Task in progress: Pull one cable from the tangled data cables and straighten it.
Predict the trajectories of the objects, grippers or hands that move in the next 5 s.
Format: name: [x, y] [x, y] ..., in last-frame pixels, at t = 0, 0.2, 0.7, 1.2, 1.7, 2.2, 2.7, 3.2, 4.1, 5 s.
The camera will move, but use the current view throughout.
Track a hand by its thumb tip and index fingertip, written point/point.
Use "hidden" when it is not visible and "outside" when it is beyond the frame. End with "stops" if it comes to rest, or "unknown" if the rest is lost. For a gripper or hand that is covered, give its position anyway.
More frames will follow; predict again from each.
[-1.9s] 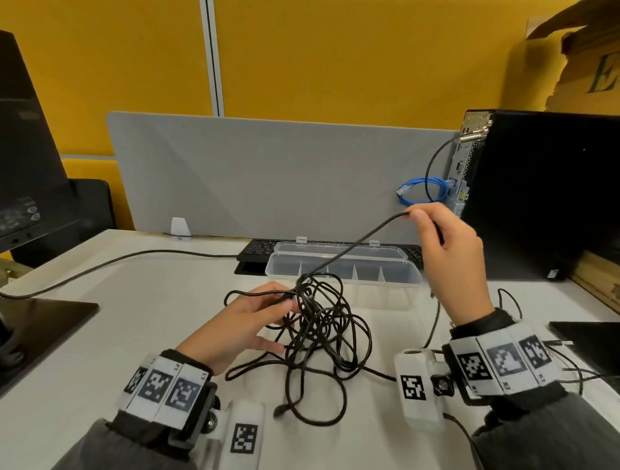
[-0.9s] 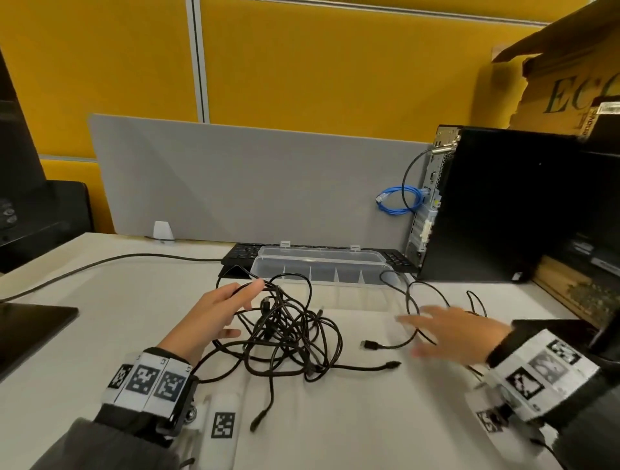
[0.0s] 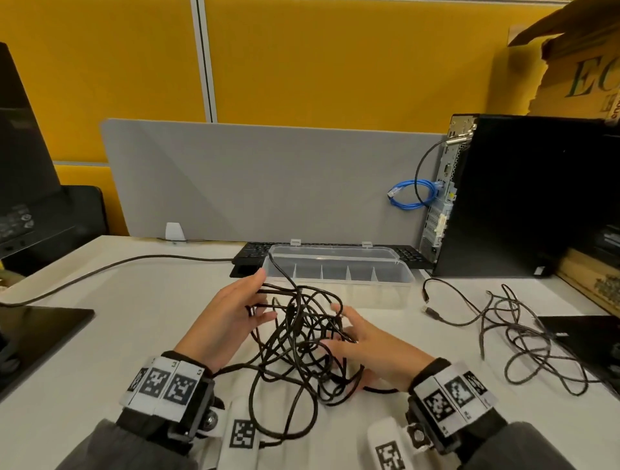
tangled bundle of black cables: [298, 341] [307, 344] [348, 307] [326, 340] [307, 315] [305, 304] [311, 313] [316, 317] [321, 324] [305, 330]
left hand: [272, 274]/[272, 293] [274, 286]/[275, 294] [287, 297]/[280, 311] [325, 330]/[320, 303] [284, 296]/[299, 281] [280, 292]/[293, 271] [285, 297]/[304, 285] [277, 308]/[290, 304] [278, 303]/[290, 302] [281, 296]/[296, 295]
right hand: [317, 341]/[320, 307] [331, 338]/[322, 318] [385, 291]/[385, 268] [351, 301]/[354, 287] [365, 304]/[357, 296] [366, 301]/[350, 290] [353, 317]/[355, 310] [358, 317]/[369, 309] [373, 303]/[373, 318] [324, 314]/[325, 302]

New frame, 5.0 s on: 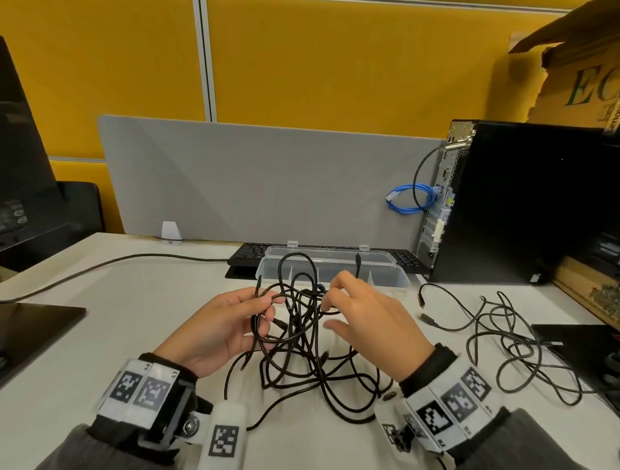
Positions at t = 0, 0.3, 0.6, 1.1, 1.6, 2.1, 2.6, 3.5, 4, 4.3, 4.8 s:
tangled bundle of black cables: [298, 334] [291, 333] [280, 348] [271, 344] [274, 350] [271, 337] [271, 328] [269, 334] [276, 338] [273, 339] [264, 336]
left hand: [275, 299]/[290, 298] [271, 284]/[246, 261] [301, 340]/[306, 278] [272, 297]/[274, 300] [269, 298]/[270, 303] [258, 284]/[260, 289] [260, 280]/[261, 280] [267, 289]/[261, 294] [272, 299]/[264, 297] [268, 289]/[260, 291] [254, 283]/[247, 283]
right hand: [319, 318]/[320, 306] [318, 311]/[328, 310] [300, 272]/[302, 282] [471, 212]/[464, 209] [325, 296]/[319, 297] [399, 309]/[400, 301] [295, 355]/[284, 354] [436, 246]/[427, 272] [362, 312]/[356, 284] [363, 285]/[356, 302] [450, 263]/[450, 254]

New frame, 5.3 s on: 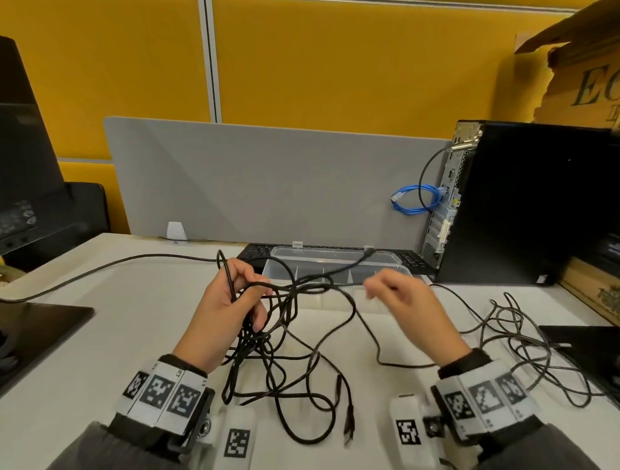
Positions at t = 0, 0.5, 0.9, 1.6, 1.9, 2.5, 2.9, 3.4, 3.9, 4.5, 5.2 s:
tangled bundle of black cables: [274, 339] [260, 332] [276, 335] [268, 334] [271, 335] [286, 336] [284, 341] [282, 351] [290, 353] [267, 347] [269, 361]
black data cable: hidden hidden hidden hidden hidden hidden hidden hidden [305, 246] [486, 200] [230, 273]
left hand: [260, 283]/[256, 281] [246, 278]/[238, 276] [274, 281]/[262, 284] [253, 280]/[245, 276] [262, 284]/[254, 281] [293, 321]/[296, 280] [287, 315]/[296, 275] [277, 321]/[292, 265] [309, 325]/[316, 291] [268, 287]/[275, 289] [291, 305]/[304, 300]
right hand: [364, 280]/[366, 301] [467, 264]/[470, 254] [324, 314]/[317, 291] [402, 282]/[396, 272] [349, 308]/[341, 324] [454, 247]/[435, 253] [339, 296]/[334, 289] [286, 333]/[290, 325] [312, 254]/[304, 268] [556, 169]/[538, 184] [263, 281]/[258, 268]

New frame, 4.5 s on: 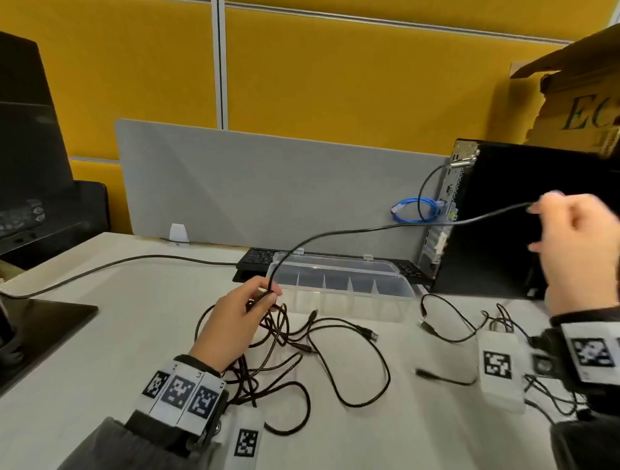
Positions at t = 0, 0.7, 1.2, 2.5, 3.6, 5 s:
tangled bundle of black cables: [273, 349] [275, 362] [270, 352] [257, 355] [257, 359] [312, 361]
black data cable: [484, 216] [246, 276] [505, 219] [492, 237] [412, 366] [466, 355]
left hand: [275, 291]/[282, 293] [297, 309]/[311, 304] [275, 302]/[283, 304] [265, 294]/[268, 296] [266, 291]/[271, 297] [299, 298]/[298, 298]
right hand: [548, 191]/[532, 203] [274, 285]/[269, 272] outside/[593, 179] [554, 232]/[521, 234] [394, 407]/[384, 388] [376, 283]/[363, 296]

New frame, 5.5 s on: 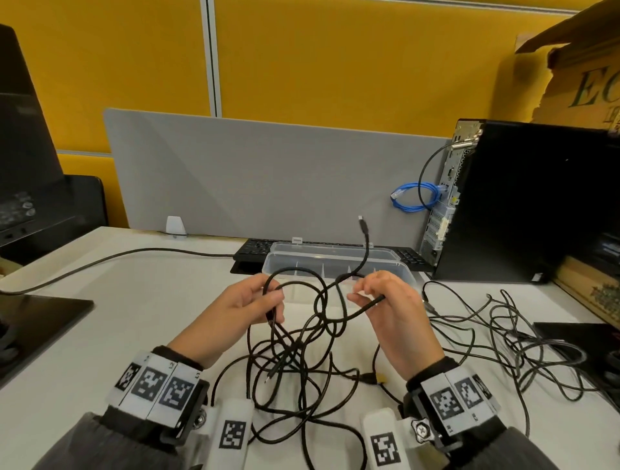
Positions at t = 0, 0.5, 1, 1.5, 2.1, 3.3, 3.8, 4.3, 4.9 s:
tangled bundle of black cables: [295, 349] [279, 333] [273, 346] [286, 327] [290, 336] [283, 347] [286, 335] [276, 339] [276, 337]
left hand: [281, 292]/[285, 302] [236, 253]/[252, 260] [247, 258]/[263, 262] [224, 252]/[240, 261] [220, 249]/[233, 257] [194, 253]/[205, 256] [185, 258]/[196, 261] [192, 265]/[198, 270] [200, 270]/[207, 273]
right hand: [368, 280]/[368, 294] [368, 291]/[380, 314] [287, 377]/[289, 342] [384, 276]/[387, 276] [336, 277]/[329, 278] [329, 381]/[325, 364] [423, 267]/[424, 283] [306, 396]/[305, 354] [315, 360]/[317, 363]

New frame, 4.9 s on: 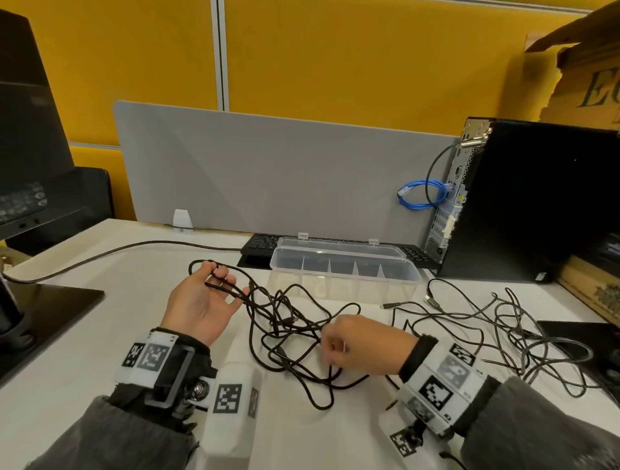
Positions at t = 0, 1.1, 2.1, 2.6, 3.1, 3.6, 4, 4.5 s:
tangled bundle of black cables: [286, 329] [298, 326] [305, 323] [297, 311] [285, 307] [288, 308] [286, 313] [301, 302]
black data cable: hidden hidden [314, 238] [412, 207] [384, 216] [365, 273] [484, 269] [380, 323]
left hand: [211, 262]/[218, 265] [218, 264]/[228, 264] [319, 311]/[320, 269] [278, 290]/[292, 274] [269, 269]/[277, 260] [276, 274]/[283, 263] [268, 276]/[271, 267] [281, 285]/[292, 268]
right hand: [323, 352]/[326, 355] [348, 317]/[341, 328] [317, 240]/[311, 255] [414, 199]/[415, 209] [364, 229]/[365, 225] [305, 288]/[307, 309] [501, 214]/[480, 219] [374, 244]/[371, 234]

